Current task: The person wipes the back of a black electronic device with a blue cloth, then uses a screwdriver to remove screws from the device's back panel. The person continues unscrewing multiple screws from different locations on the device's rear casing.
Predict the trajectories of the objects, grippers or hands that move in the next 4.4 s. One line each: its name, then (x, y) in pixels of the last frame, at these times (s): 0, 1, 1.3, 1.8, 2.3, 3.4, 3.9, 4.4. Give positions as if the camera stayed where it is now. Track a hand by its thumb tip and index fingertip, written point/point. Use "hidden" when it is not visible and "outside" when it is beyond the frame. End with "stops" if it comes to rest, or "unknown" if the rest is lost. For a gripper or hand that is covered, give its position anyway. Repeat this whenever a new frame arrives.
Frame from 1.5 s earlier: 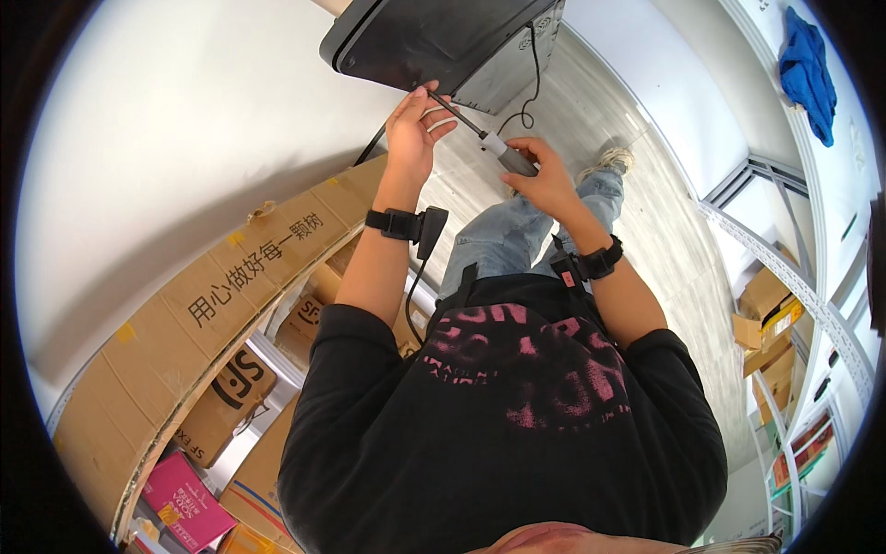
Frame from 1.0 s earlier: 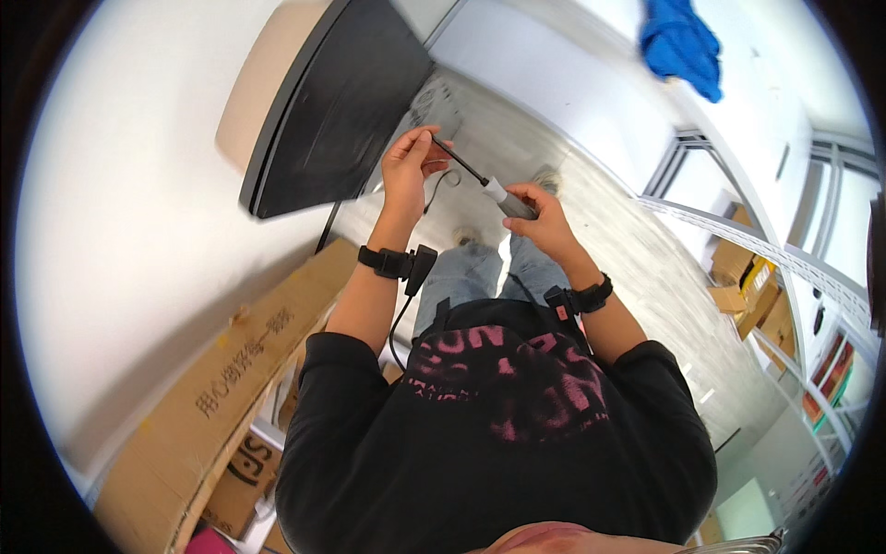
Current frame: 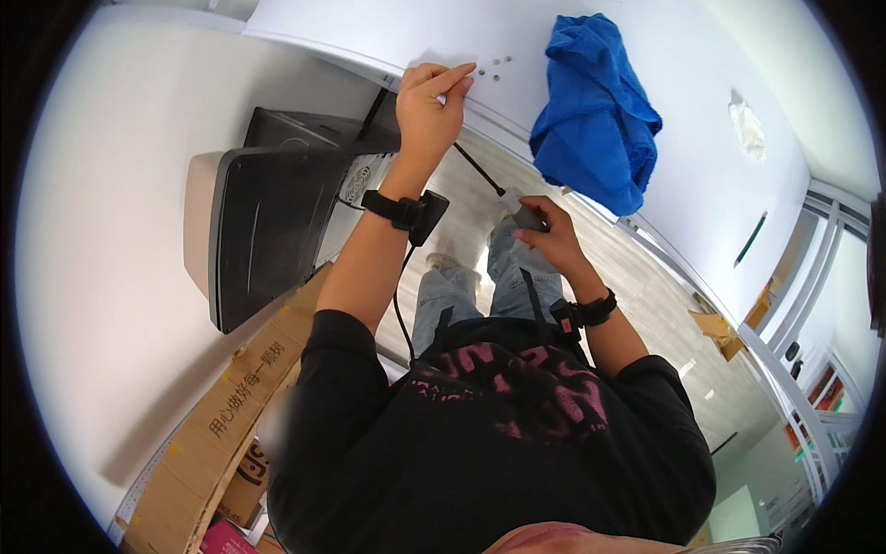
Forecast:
grey-handled screwdriver: (509, 198) (375, 214) (375, 190) (372, 184) stops
left hand: (468, 80)/(471, 68) (324, 181)/(333, 166) (320, 162)/(328, 145) stops
right hand: (519, 233)/(520, 202) (403, 244)/(404, 222) (409, 210)/(402, 197) (416, 189)/(401, 190) (405, 204)/(402, 188) (401, 203)/(398, 185) (400, 201)/(396, 183) (395, 214)/(395, 185)

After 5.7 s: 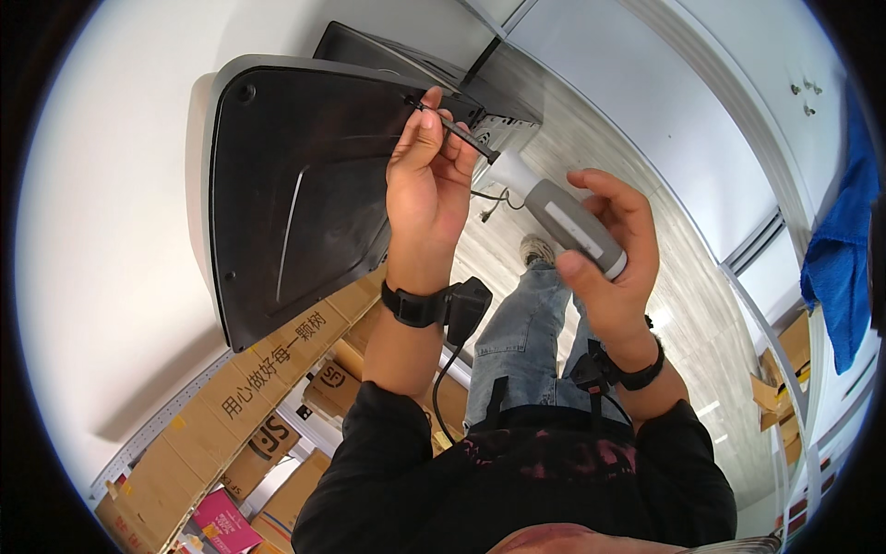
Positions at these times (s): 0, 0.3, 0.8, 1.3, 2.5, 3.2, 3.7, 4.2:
grey-handled screwdriver: (514, 172) (515, 176) (512, 183) (514, 177) (521, 182) (518, 192) (539, 203) (674, 229)
small metal screw: hidden hidden hidden hidden (413, 102) (413, 102) (438, 120) (604, 70)
left hand: (422, 116)/(433, 92) (422, 114)/(435, 92) (425, 115)/(436, 93) (426, 113)/(436, 92) (434, 120)/(438, 95) (443, 124)/(442, 96) (421, 126)/(460, 109) (586, 74)/(587, 52)
right hand: (562, 242)/(589, 183) (559, 236)/(581, 186) (545, 251)/(580, 205) (551, 241)/(582, 203) (564, 236)/(575, 192) (547, 237)/(546, 200) (568, 237)/(565, 207) (692, 274)/(691, 237)

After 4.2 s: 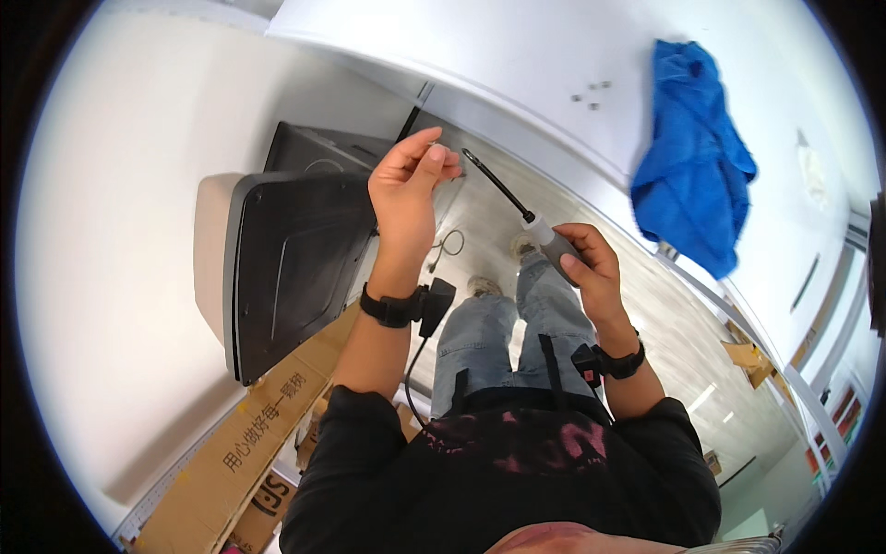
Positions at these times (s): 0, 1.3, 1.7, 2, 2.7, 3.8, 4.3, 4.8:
grey-handled screwdriver: (539, 229) (524, 231) (430, 312) (398, 339) (386, 335) stops
small metal screw: (443, 144) (563, 87) stops
left hand: (438, 147)/(440, 132) (443, 210)/(436, 195) (375, 300)/(383, 289) (352, 317)/(357, 306) (344, 312)/(349, 302) stops
right hand: (561, 256)/(556, 230) (548, 254)/(541, 234) (454, 327)/(446, 308) (419, 352)/(416, 339) (409, 346)/(403, 337) (406, 354)/(405, 335) stops

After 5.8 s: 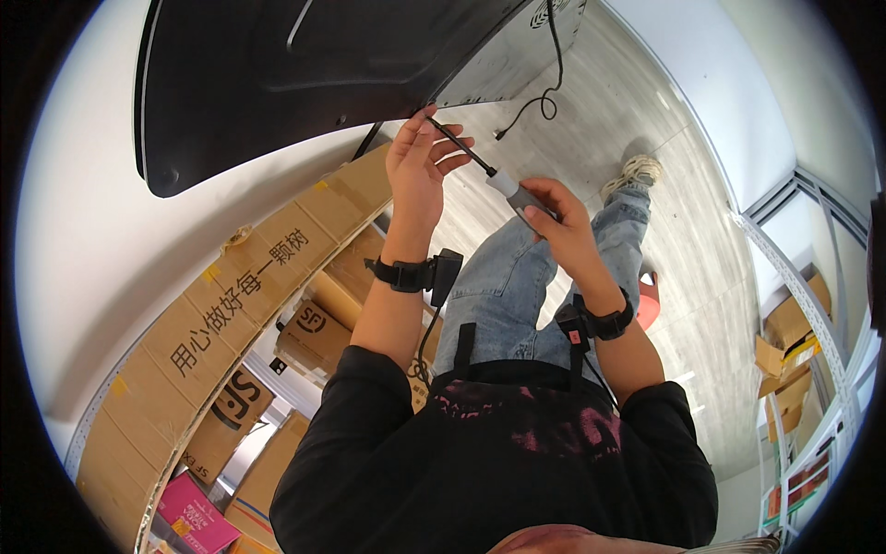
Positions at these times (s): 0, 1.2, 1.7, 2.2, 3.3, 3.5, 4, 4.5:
grey-handled screwdriver: (501, 181) (774, 145) (739, 105) (653, 43) (658, 27) (659, 24) (655, 24) (651, 27)
right hand: (528, 209)/(524, 185) (786, 177)/(780, 157) (753, 140)/(748, 118) (685, 78)/(669, 61) (702, 51)/(673, 43) (700, 50)/(676, 42) (699, 67)/(678, 56) (692, 68)/(678, 52)

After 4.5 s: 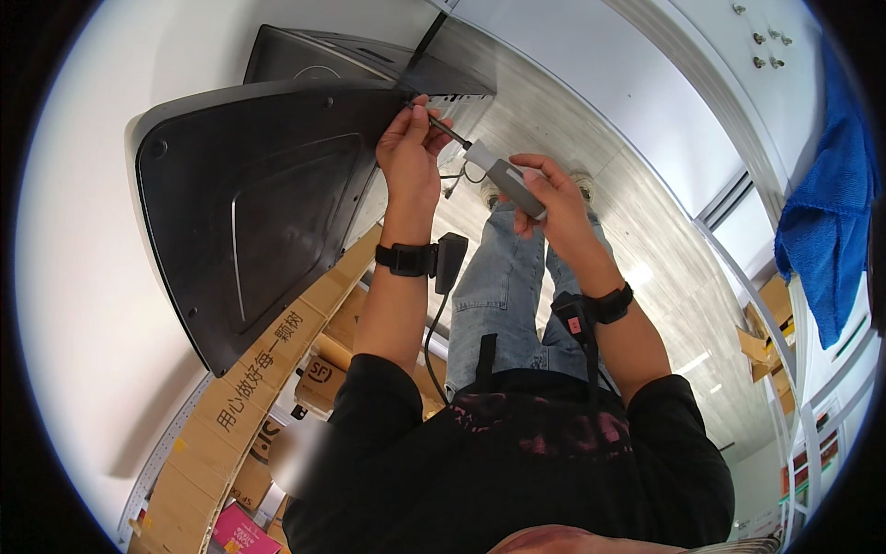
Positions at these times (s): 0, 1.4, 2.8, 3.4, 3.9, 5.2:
grey-handled screwdriver: (480, 154) (479, 153) (493, 152) (525, 166) (636, 202) (341, 112)
small metal screw: hidden (407, 102) (412, 99) (440, 103) (649, 1) hidden
left hand: (419, 104)/(425, 97) (425, 105)/(430, 103) (407, 110)/(426, 96) (432, 103)/(454, 96) (649, 18)/outside (236, 371)/(215, 371)
right hand: (519, 187)/(516, 162) (506, 185)/(507, 159) (514, 188)/(518, 157) (543, 200)/(550, 169) (639, 242)/(651, 210) (360, 190)/(372, 171)

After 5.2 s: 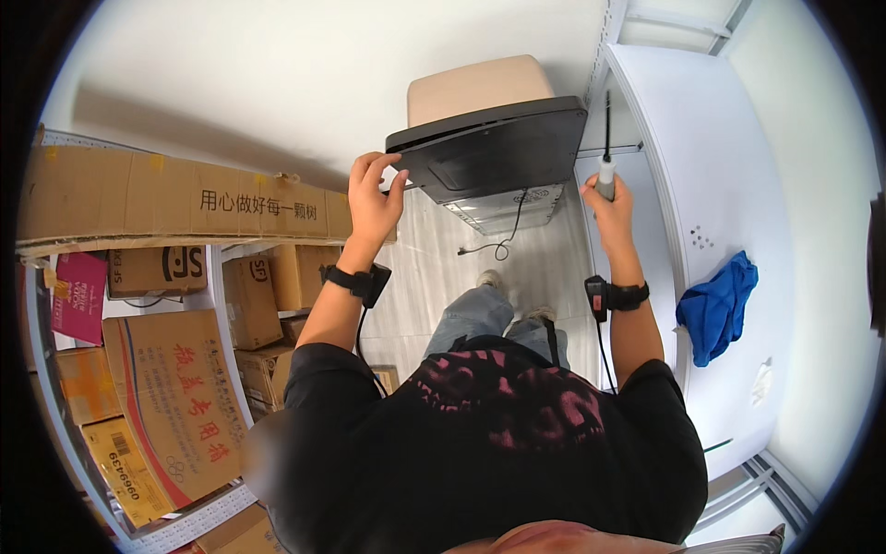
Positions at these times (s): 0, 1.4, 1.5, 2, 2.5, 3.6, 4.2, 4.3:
grey-handled screwdriver: (606, 169) (572, 127) (583, 127) (611, 174) (714, 171) (774, 196) (775, 198) (783, 201)
black plastic back panel: (491, 155) (495, 178) (498, 177) (499, 189) (551, 190) (717, 141) stops
left hand: (408, 171)/(402, 155) (414, 188)/(411, 179) (414, 188)/(411, 179) (410, 196)/(410, 189) (446, 188)/(459, 164) (660, 125)/(658, 123) (660, 138)/(649, 126) (657, 140)/(647, 127)
right hand: (585, 187)/(591, 187) (582, 145)/(580, 123) (592, 147)/(591, 126) (589, 184)/(598, 177) (680, 176)/(691, 174) (761, 204)/(764, 200) (762, 206)/(764, 207) (769, 208)/(771, 208)

